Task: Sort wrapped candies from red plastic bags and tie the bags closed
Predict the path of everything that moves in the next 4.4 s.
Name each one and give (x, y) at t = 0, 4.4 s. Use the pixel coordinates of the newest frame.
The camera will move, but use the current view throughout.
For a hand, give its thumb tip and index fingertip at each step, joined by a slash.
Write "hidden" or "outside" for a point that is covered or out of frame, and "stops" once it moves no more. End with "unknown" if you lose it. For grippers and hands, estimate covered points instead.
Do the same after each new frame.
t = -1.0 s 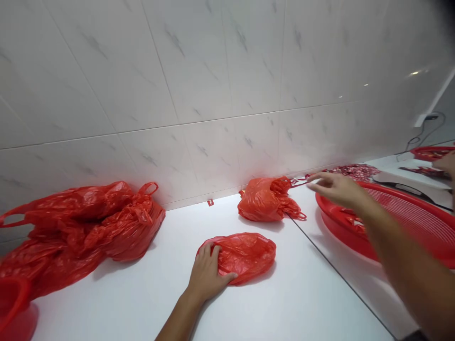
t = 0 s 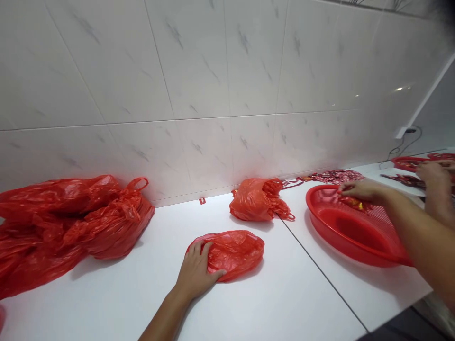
handful of wrapped candies: (357, 203) (226, 247)
right hand: (338, 173)/(342, 184) (324, 170)/(329, 169)

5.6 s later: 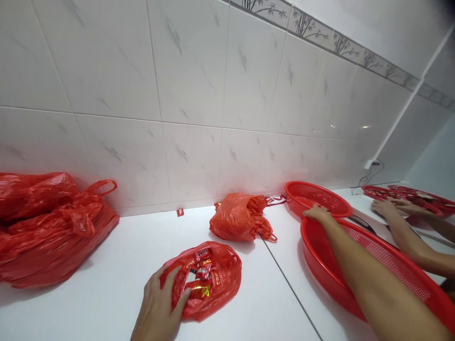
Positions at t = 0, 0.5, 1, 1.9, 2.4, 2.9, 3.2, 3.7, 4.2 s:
red plastic bag: (203, 279) (203, 279) (204, 279) (204, 279) (204, 281) (199, 292) (197, 294) (194, 299) (194, 304)
handful of wrapped candies: (200, 275) (200, 275) (200, 275) (200, 275) (200, 275) (200, 275) (192, 285) (185, 279) (180, 289)
small red plastic basket: (317, 202) (314, 205) (311, 209) stops
large red colander basket: (370, 273) (370, 273) (370, 273) (400, 295) (344, 296) stops
left hand: (183, 288)/(180, 268) (184, 287)/(181, 268) (185, 287)/(180, 269) (185, 287)/(181, 273) (187, 296)/(183, 275) (165, 305)/(170, 282) (155, 303)/(159, 293) (141, 289)/(147, 264) (139, 298)/(151, 294)

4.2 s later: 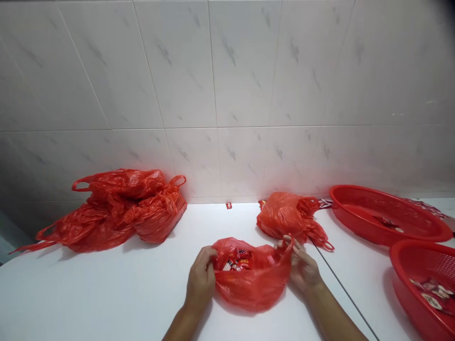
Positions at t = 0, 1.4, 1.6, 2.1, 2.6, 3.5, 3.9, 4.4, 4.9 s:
red plastic bag: (250, 276) (249, 263) (246, 266) (252, 286) (247, 295) (263, 306) (257, 310) (254, 301) (251, 295)
handful of wrapped candies: (237, 261) (237, 257) (237, 255) (253, 278) hidden hidden hidden hidden hidden
left hand: (211, 259)/(218, 258) (216, 252)/(218, 259) (205, 257)/(205, 246) (202, 237)/(197, 255) (241, 239)/(236, 235) (255, 287)/(248, 239) (256, 259)/(258, 278) (201, 288)/(197, 302) (250, 327)/(238, 271)
right hand: (293, 246)/(285, 239) (289, 244)/(286, 241) (296, 243)/(290, 238) (287, 233)/(282, 217) (225, 296)/(223, 250) (251, 270)/(254, 288) (261, 271)/(242, 256) (304, 303)/(315, 325) (269, 286)/(262, 288)

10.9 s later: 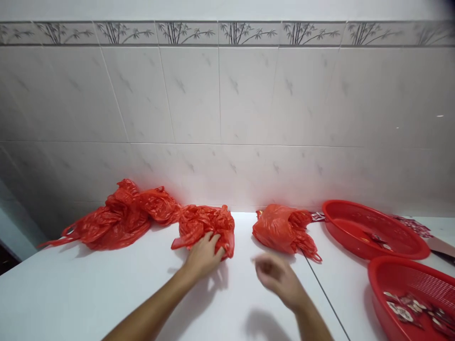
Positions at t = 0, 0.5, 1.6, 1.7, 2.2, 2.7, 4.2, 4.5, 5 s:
bundle of red plastic bags: (206, 225) (194, 217) stops
red plastic bag: hidden (207, 272) (229, 278) (233, 272) (242, 255) (242, 252) (224, 249) (234, 249) (230, 248)
left hand: (221, 245)/(221, 238) (203, 254)/(208, 247) (223, 243)/(228, 245) (222, 235)/(223, 233) (230, 247)/(239, 247) (239, 253)/(240, 251) (203, 244)/(199, 241) (224, 262)/(222, 256) (222, 257)/(224, 245)
right hand: (247, 272)/(250, 247) (232, 263)/(232, 259) (235, 261)/(231, 254) (238, 255)/(234, 255) (252, 240)/(244, 252) (253, 239)/(248, 252) (247, 261)/(249, 271) (249, 258)/(257, 266) (254, 255)/(259, 262)

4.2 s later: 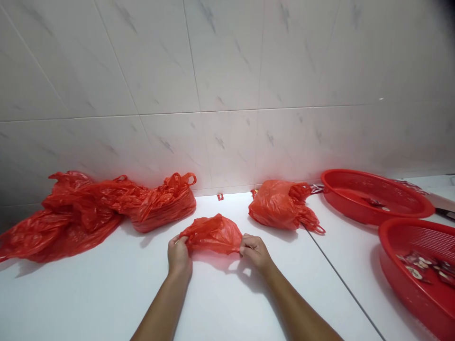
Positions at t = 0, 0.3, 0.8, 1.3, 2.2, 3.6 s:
red plastic bag: (213, 238) (225, 236) (221, 235) (213, 249) (232, 261) (235, 256)
left hand: (189, 235)/(183, 232) (214, 253)/(211, 247) (213, 246)/(214, 233) (220, 259)/(214, 259) (225, 262)/(233, 250) (224, 258)/(226, 248)
right hand: (242, 247)/(245, 258) (244, 244)/(254, 251) (249, 239)/(256, 246) (218, 272)/(207, 264) (245, 264)/(237, 239) (234, 263)/(241, 244)

